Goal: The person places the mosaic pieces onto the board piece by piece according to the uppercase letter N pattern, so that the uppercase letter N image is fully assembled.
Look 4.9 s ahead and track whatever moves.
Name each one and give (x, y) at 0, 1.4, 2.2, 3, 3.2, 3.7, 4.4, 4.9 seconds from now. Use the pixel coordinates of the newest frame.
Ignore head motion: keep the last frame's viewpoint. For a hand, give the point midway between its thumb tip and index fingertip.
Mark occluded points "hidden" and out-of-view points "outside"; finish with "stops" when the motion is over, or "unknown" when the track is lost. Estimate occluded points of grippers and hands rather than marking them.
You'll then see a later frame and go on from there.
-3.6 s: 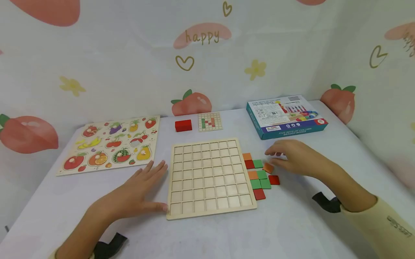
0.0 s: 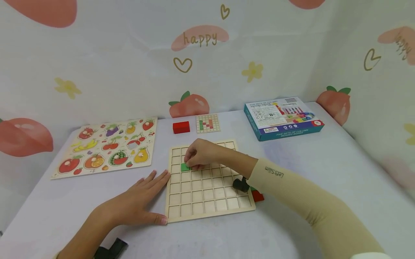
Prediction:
green square tile: hidden (261, 175) (260, 176) (251, 170) (245, 170) (226, 172) (200, 172) (185, 175)
right hand: (184, 167) (258, 182) (260, 179) (249, 170) (243, 169) (226, 170) (200, 170) (184, 174)

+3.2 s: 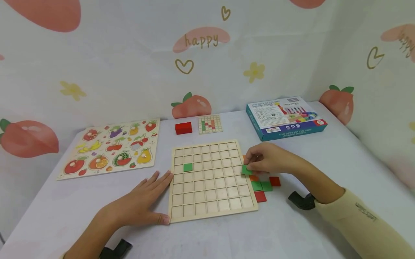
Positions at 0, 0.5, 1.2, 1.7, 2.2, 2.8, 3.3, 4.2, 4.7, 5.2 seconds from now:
green square tile: (247, 170) (228, 172) (202, 172) (187, 176) stops
right hand: (245, 169) (228, 171) (202, 170) (186, 174) (190, 174) (224, 181) (260, 182) (262, 191) (263, 189) (261, 182)

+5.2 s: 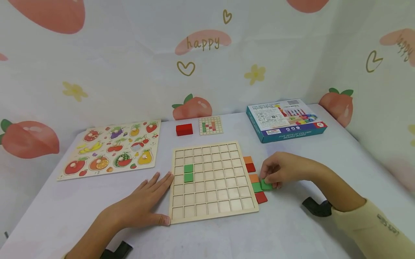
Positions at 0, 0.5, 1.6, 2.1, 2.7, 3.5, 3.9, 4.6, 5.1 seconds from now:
green square tile: (266, 185) (254, 178) (198, 182) (189, 184) (189, 188) stops
right hand: (262, 184) (252, 176) (198, 180) (189, 182) (189, 186) (243, 186) (257, 195) stops

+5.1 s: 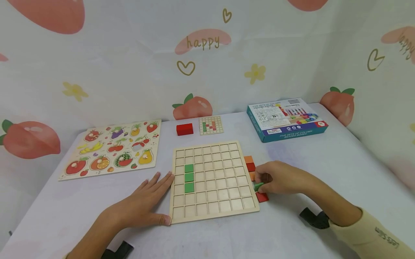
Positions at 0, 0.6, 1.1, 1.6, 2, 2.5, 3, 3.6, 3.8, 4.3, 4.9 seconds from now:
green square tile: (258, 186) (250, 185) (221, 187) (194, 195) (189, 199) stops
right hand: (257, 192) (248, 186) (220, 188) (193, 195) (187, 199) (187, 199) (216, 176) (252, 170) stops

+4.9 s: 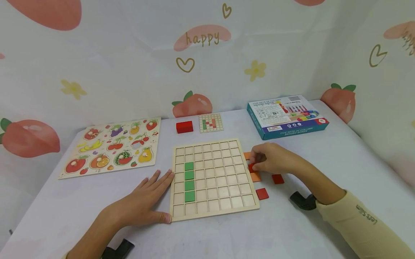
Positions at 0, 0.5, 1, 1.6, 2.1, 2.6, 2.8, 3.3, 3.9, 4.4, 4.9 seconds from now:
red square tile: (252, 168) (243, 169) (218, 169) (200, 173) stops
red square tile: (262, 194) (262, 194) (262, 194) (262, 194) (262, 194) (262, 194) (262, 194) (261, 194) (259, 185) (258, 181) (246, 179)
orange square tile: (255, 177) (255, 177) (255, 177) (255, 177) (255, 177) (255, 177) (255, 177) (253, 173) (252, 169) stops
right hand: (251, 168) (242, 167) (217, 169) (199, 172) (199, 173) (228, 170) (244, 178) (259, 197) (256, 188) (256, 181) (245, 178)

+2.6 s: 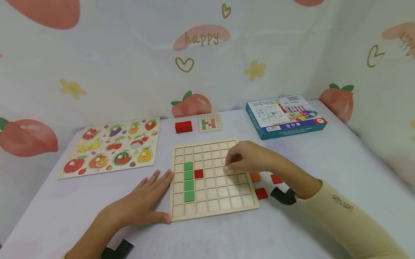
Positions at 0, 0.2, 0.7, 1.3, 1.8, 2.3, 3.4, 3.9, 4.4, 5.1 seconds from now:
red square tile: (261, 194) (261, 194) (260, 193) (258, 184) (257, 181) (246, 178) (210, 182) stops
orange square tile: (255, 177) (255, 177) (253, 173) (251, 169) stops
right hand: (227, 170) (243, 177) (258, 197) (255, 188) (255, 181) (245, 178) (209, 182) (215, 177) (266, 178) (269, 182)

